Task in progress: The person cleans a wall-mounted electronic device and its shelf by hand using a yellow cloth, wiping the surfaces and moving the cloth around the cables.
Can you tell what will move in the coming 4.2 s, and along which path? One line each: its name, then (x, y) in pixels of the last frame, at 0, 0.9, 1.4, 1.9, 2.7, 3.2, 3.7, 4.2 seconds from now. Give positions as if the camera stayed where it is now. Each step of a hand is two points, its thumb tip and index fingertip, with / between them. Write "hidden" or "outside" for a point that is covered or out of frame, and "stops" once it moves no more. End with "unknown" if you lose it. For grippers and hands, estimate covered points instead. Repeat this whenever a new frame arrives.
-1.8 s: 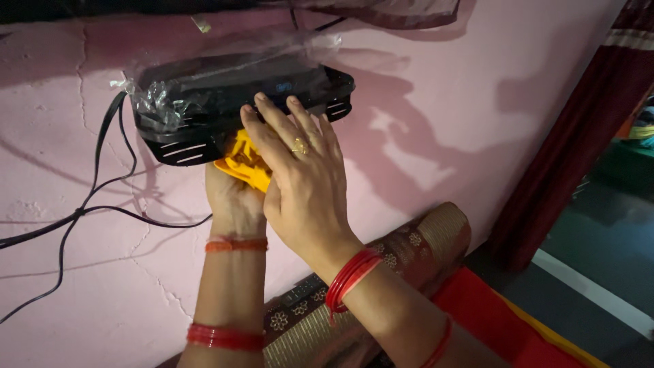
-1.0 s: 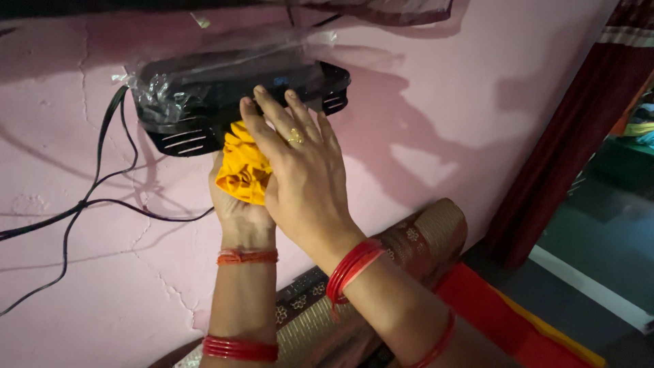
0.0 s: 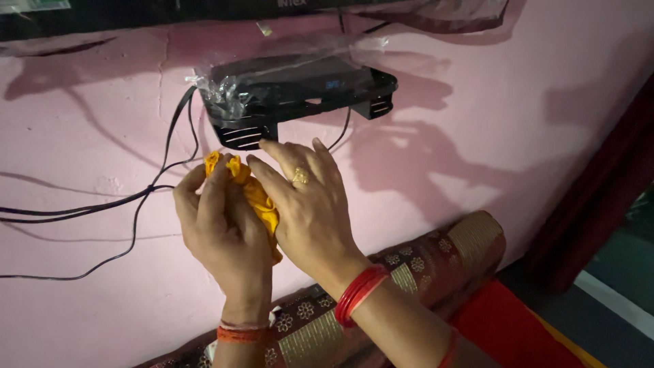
yellow cloth: (255, 198) (255, 199) (258, 199) (259, 191) (175, 220) (178, 215) (180, 219) (180, 226)
left hand: (231, 186)/(228, 163) (246, 175)/(244, 149) (246, 176)/(249, 155) (243, 168)/(254, 154) (252, 164)/(267, 143) (261, 153)/(274, 141) (255, 148)/(261, 142) (252, 157)/(259, 138)
right hand: (283, 195)/(254, 159) (285, 187)/(262, 154) (284, 184)/(262, 154) (280, 184)/(260, 136) (292, 180)/(282, 125) (300, 187)/(293, 132) (293, 204)/(288, 133) (287, 203)/(283, 134)

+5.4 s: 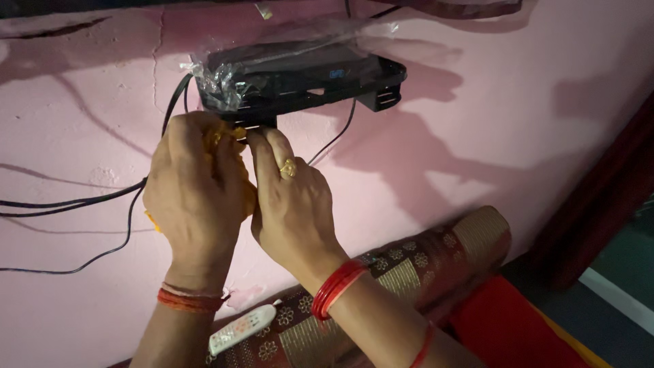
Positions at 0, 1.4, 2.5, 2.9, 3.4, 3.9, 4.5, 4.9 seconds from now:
yellow cloth: (233, 169) (139, 224) (144, 230) (140, 232) (145, 231) (218, 198) (231, 186) (229, 206)
left hand: (222, 137)/(212, 131) (230, 160)/(231, 136) (232, 155)/(235, 143) (219, 159)/(234, 141) (233, 173)/(239, 145) (176, 173)/(173, 158) (211, 145)/(227, 132) (202, 162)/(221, 144)
right hand: (271, 197)/(260, 132) (252, 153)/(264, 131) (255, 140)/(264, 142) (254, 139)/(265, 142) (256, 141)/(265, 147) (251, 142)/(264, 140) (246, 143)/(261, 140) (245, 141)/(259, 137)

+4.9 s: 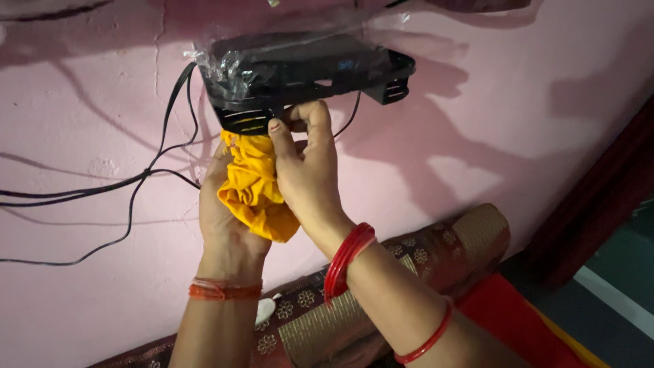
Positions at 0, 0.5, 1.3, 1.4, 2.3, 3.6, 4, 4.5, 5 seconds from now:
yellow cloth: (253, 186) (251, 145) (250, 176) (249, 178) (249, 180) (256, 146) (239, 135) (242, 145) (243, 149)
left hand: (228, 141)/(248, 123) (231, 101)/(249, 88) (219, 144)/(239, 123) (221, 141)/(239, 122) (215, 140)/(237, 121) (235, 111)/(251, 95) (214, 108)/(238, 92) (225, 101)/(247, 88) (224, 102)/(241, 87)

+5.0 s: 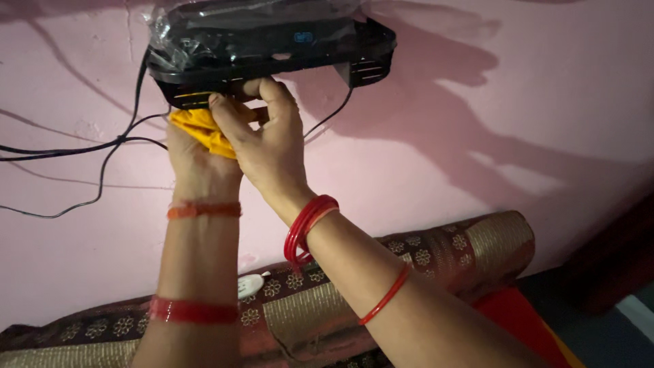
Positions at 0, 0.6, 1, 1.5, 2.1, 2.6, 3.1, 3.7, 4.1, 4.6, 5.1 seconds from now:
yellow cloth: (204, 131) (197, 116) (197, 128) (197, 125) (209, 153) (192, 141) (141, 207) (111, 194) (115, 187) (128, 195) (118, 185)
left hand: (187, 84)/(202, 70) (181, 84)/(199, 69) (181, 95)/(199, 82) (179, 86)/(197, 72) (176, 119)/(193, 99) (158, 123)/(142, 90) (189, 127)/(208, 99) (188, 114)/(207, 100) (195, 110)/(210, 94) (204, 117)/(209, 113) (181, 116)/(203, 91)
right hand: (212, 100)/(231, 104) (211, 99)/(228, 101) (207, 100)/(230, 99) (203, 98)/(224, 96) (210, 98)/(232, 101) (216, 98)/(236, 100) (217, 101)/(235, 96) (216, 100)/(231, 88) (226, 100)/(225, 95) (235, 116)/(220, 91) (250, 133)/(225, 89)

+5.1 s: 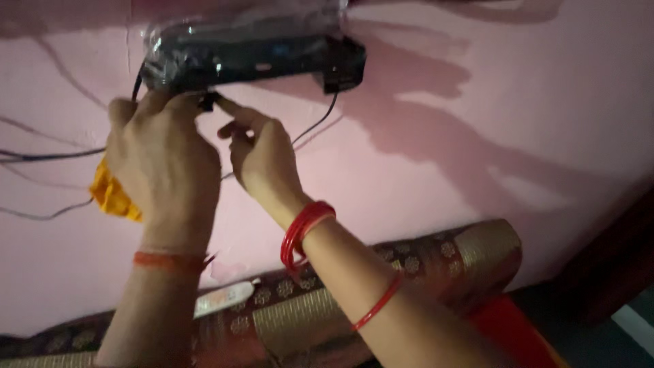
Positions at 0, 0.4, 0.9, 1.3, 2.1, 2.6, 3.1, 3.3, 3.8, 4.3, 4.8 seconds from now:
yellow cloth: (112, 192) (121, 186) (125, 195) (118, 198) (125, 217) (118, 213) (129, 217) (110, 220) (125, 205) (132, 199) (197, 117)
left hand: (176, 127)/(197, 104) (193, 122)/(206, 113) (192, 119)/(202, 113) (184, 123)/(170, 108) (199, 150)/(204, 126) (199, 146)/(206, 134) (212, 159)/(212, 142) (186, 150)/(196, 127) (208, 155)/(214, 133) (214, 155)/(218, 132) (182, 94)/(176, 71)
right hand: (243, 143)/(219, 102) (247, 144)/(222, 97) (247, 135)/(215, 98) (229, 128)/(212, 94) (225, 109)/(199, 84) (226, 106)/(207, 85) (223, 107)/(207, 88) (232, 110)/(211, 87) (232, 111)/(215, 92) (235, 113)/(221, 93) (228, 128)/(234, 80)

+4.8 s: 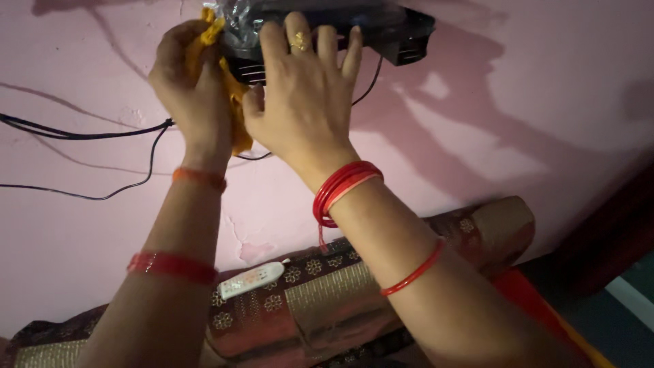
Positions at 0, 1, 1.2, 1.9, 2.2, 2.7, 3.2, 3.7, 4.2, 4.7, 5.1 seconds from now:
yellow cloth: (225, 82) (219, 54) (218, 61) (217, 49) (211, 34) (216, 69) (211, 54) (225, 102) (217, 81) (212, 48) (226, 43)
left hand: (209, 57)/(204, 31) (218, 51)/(215, 25) (223, 72)/(217, 42) (216, 62)/(215, 30) (213, 49)/(213, 18) (207, 73)/(209, 37) (213, 64)/(210, 30) (218, 96)/(217, 64) (213, 89)/(212, 56) (206, 80)/(214, 43) (206, 71)/(225, 48)
right hand: (263, 91)/(273, 36) (260, 96)/(273, 58) (262, 94)/(275, 63) (261, 94)/(275, 58) (259, 95)/(273, 61) (256, 95)/(271, 53) (253, 94)/(266, 53) stops

